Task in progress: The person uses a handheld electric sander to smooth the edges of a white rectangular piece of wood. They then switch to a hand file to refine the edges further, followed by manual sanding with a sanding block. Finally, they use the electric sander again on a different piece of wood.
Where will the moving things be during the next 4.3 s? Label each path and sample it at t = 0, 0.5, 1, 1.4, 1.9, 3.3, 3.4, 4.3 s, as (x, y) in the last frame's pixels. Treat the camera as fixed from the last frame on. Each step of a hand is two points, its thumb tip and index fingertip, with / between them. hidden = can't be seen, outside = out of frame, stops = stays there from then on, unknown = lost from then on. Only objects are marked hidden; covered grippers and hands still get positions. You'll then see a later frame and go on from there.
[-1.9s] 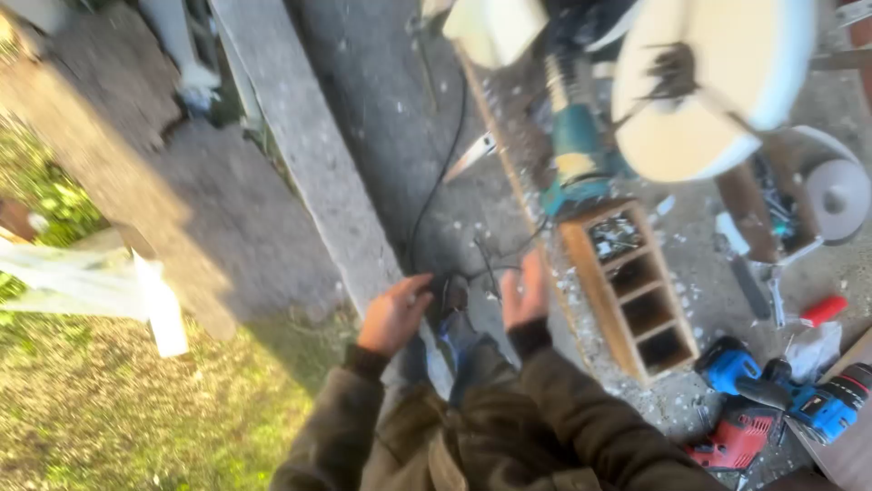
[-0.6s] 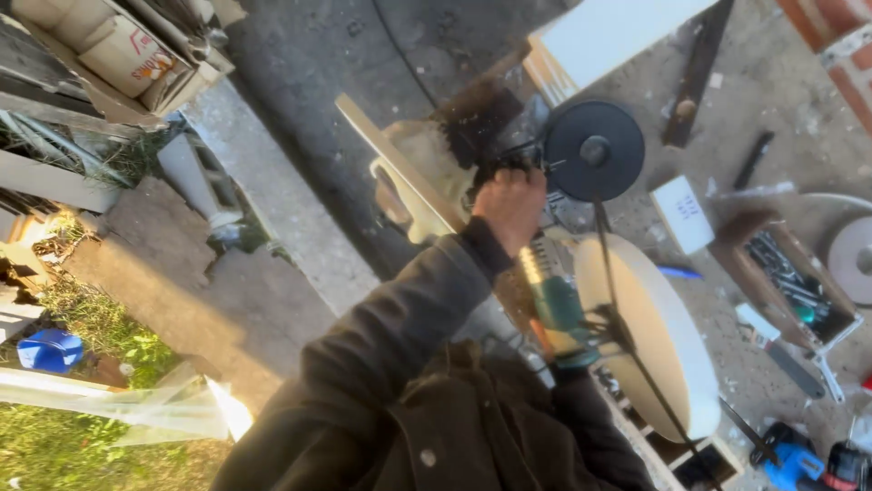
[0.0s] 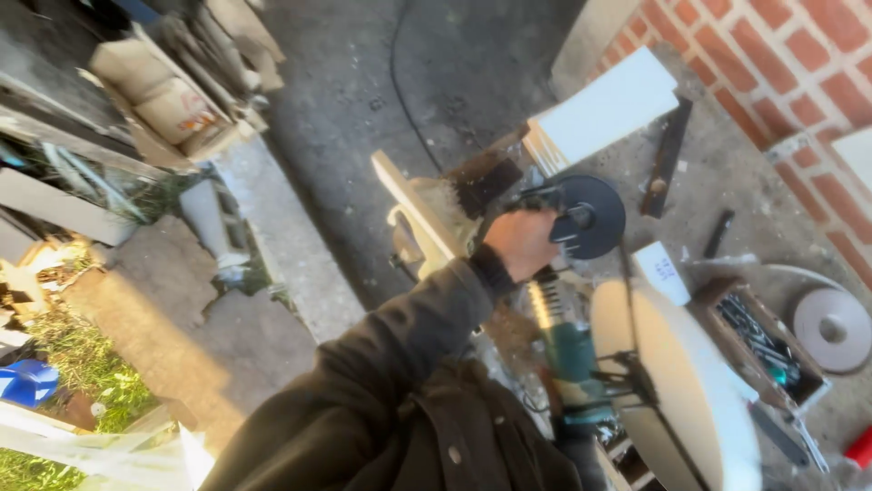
teal heat-gun edge bander with white tape roll: (570, 341) (563, 237) (461, 186) (438, 195) (418, 206) (435, 209) stops
left hand: (551, 245)/(547, 231) (500, 92)/(494, 36) (302, 36)/outside (296, 68)/(280, 36) (297, 93)/(288, 68) (364, 100)/(345, 92) (356, 96)/(343, 94) (352, 99)/(345, 95)
right hand: (544, 384)/(561, 368) (544, 302)/(561, 281) (455, 245)/(469, 224) (437, 250)/(447, 231) (419, 259)/(432, 234) (449, 266)/(456, 240) (451, 267)/(458, 243) (445, 268)/(450, 241)

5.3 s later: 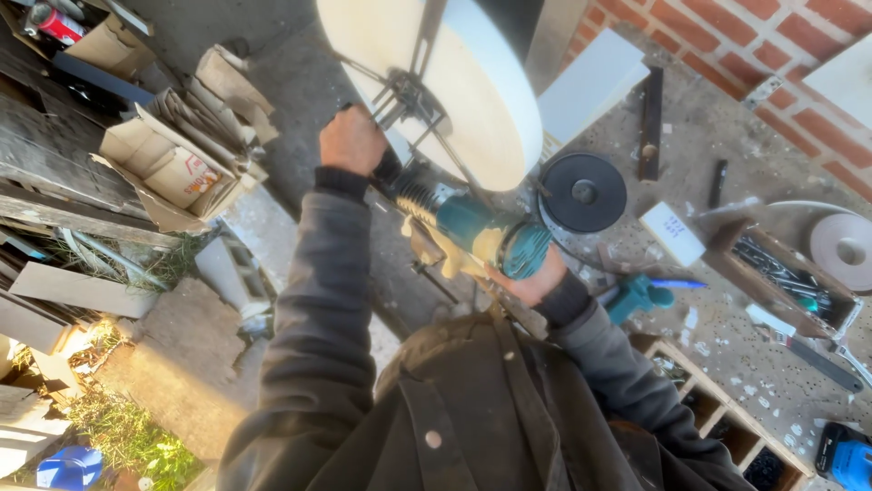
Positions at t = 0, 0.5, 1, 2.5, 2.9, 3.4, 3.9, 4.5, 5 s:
teal heat-gun edge bander with white tape roll: (463, 218) (466, 221) (467, 222) (472, 228) (470, 227) (470, 228) (469, 228) (476, 228) (480, 233)
left hand: (383, 120)/(373, 123) (381, 124)/(375, 125) (381, 123)/(376, 126) (382, 129)/(379, 132) (381, 130)/(378, 133) (380, 131)/(377, 134) (381, 132)/(375, 135) (384, 135)/(381, 138) (381, 125)/(382, 126)
right hand: (484, 267)/(484, 240) (485, 270)/(486, 243) (487, 271)/(488, 248) (490, 275)/(490, 250) (491, 276)/(492, 250) (492, 276)/(492, 250) (493, 275)/(491, 250) (498, 283)/(496, 255) (506, 286)/(503, 257)

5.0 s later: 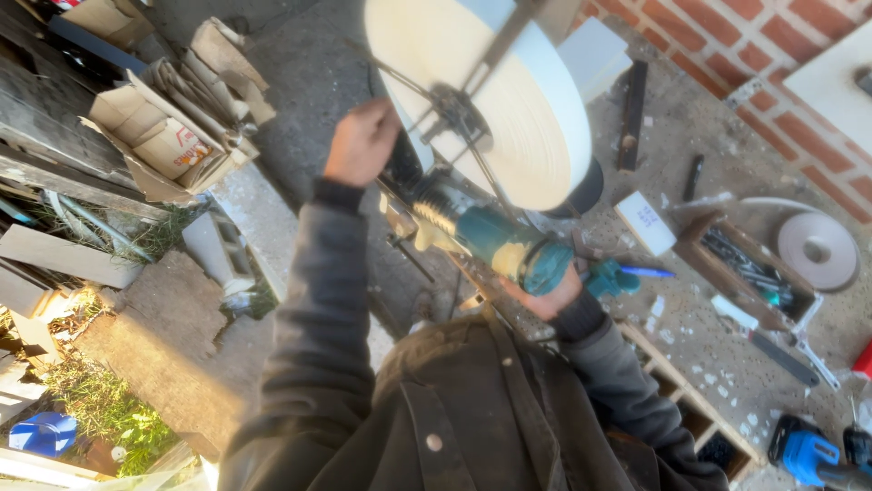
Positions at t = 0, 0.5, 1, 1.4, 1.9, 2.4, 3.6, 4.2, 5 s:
teal heat-gun edge bander with white tape roll: (482, 230) (500, 250) (510, 253) (498, 254) (487, 249) stops
left hand: (393, 115)/(394, 116) (374, 148)/(347, 137) (381, 147)/(379, 140) (356, 130)/(355, 134) (352, 129)/(360, 134) (364, 144)/(334, 133) (367, 169)/(343, 147) (328, 140)/(305, 127) (409, 145)/(400, 126)
right hand: (504, 285)/(502, 257) (540, 281)/(530, 266) (576, 268)/(541, 272) (537, 296)/(526, 276) (539, 278)/(515, 269) (507, 297)/(503, 272) (505, 297)/(501, 276) (534, 275)/(512, 268) (550, 270)/(526, 263)

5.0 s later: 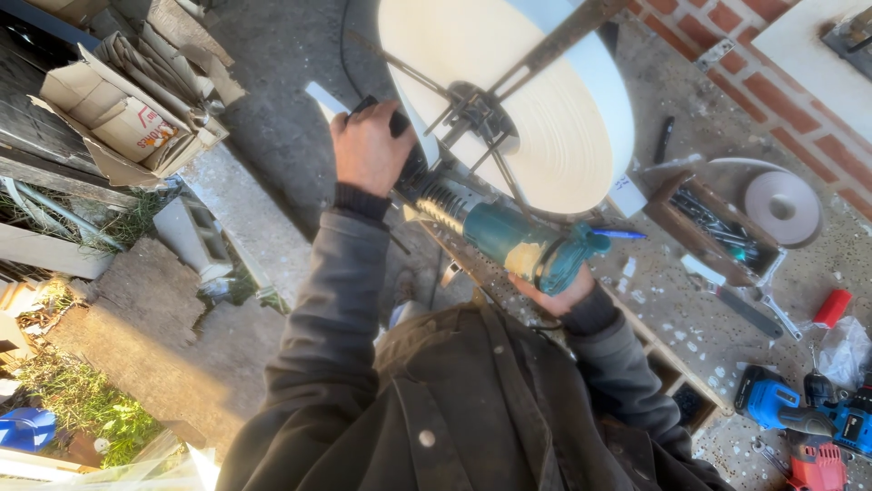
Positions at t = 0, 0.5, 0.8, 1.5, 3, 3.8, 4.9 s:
teal heat-gun edge bander with white tape roll: (490, 228) (493, 228) (493, 229) (493, 232) (492, 242) (497, 251) (512, 271)
left hand: (407, 124)/(396, 104) (409, 132)/(393, 101) (409, 132)/(393, 103) (413, 133)/(395, 104) (415, 145)/(404, 136) (416, 152)/(406, 141) (434, 164)/(423, 154)
right hand: (551, 247)/(527, 242) (515, 279)/(510, 252) (515, 281)/(510, 255) (556, 247)/(531, 245) (554, 255)/(527, 253) (542, 278)/(525, 264) (528, 322)/(528, 295)

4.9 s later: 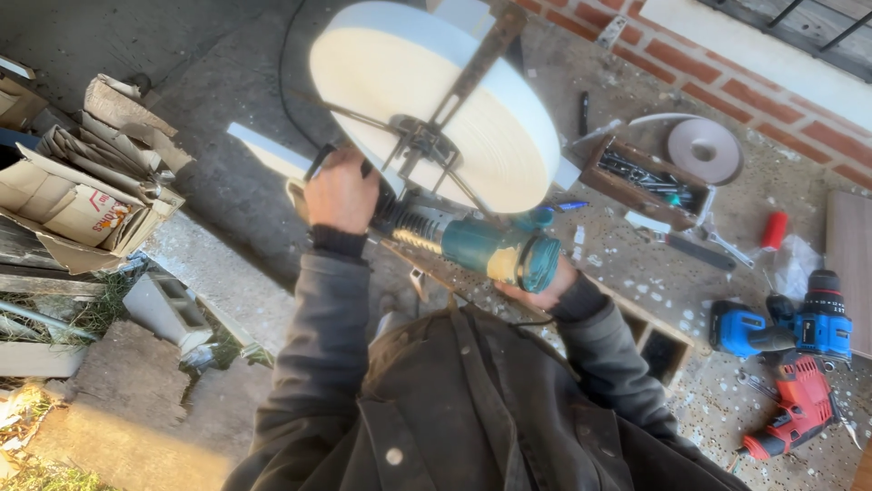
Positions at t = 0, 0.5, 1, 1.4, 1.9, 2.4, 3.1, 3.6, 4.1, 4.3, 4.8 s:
teal heat-gun edge bander with white tape roll: (467, 243) (547, 271) (709, 264) (663, 173) (563, 27) (564, 33) (564, 93) (524, 40) stops
left hand: (372, 166)/(360, 161) (423, 188)/(409, 178) (549, 185)/(544, 163) (578, 110)/(580, 96) (461, 81)/(466, 74) (438, 144)/(430, 137) (452, 146)/(439, 144) (447, 139)/(434, 145) (426, 131)/(414, 131) (404, 128)/(392, 132) (349, 105)/(338, 107)
right hand: (498, 287)/(492, 263) (568, 269)/(537, 269) (637, 345)/(630, 334) (583, 301)/(584, 286) (542, 174)/(566, 164) (554, 137)/(578, 137) (534, 176)/(556, 173) (531, 185)/(534, 170) (459, 221)/(452, 221) (471, 224)/(464, 223) (529, 194)/(527, 191)

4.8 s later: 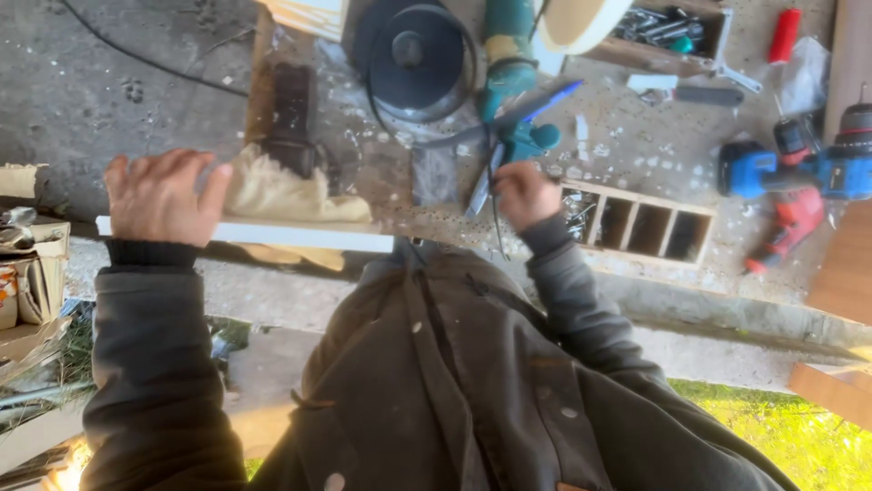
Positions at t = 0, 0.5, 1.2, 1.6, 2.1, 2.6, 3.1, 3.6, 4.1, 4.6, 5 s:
small teal edge trimmer with round knob: (525, 145) (504, 163) (573, 186) (433, 219) (419, 208) (438, 230) (431, 234) (387, 183) (176, 303) (198, 285) (192, 240)
left hand: (224, 170)/(205, 167) (359, 189)/(342, 205) (329, 177)/(320, 175) (229, 165)/(221, 159) (262, 181)/(221, 153) (394, 217)/(389, 197) (394, 219)/(387, 213) (386, 220)/(365, 165) (213, 297)/(172, 265) (227, 281)/(214, 266) (221, 267)/(201, 243)
right hand: (506, 179)/(502, 174) (503, 153)/(513, 126) (556, 167)/(532, 169) (454, 198)/(430, 185) (432, 191)/(433, 180) (424, 212)/(430, 195) (412, 242)/(436, 202) (386, 205)/(385, 129) (241, 335)/(186, 264) (249, 284)/(203, 260) (256, 259)/(215, 219)

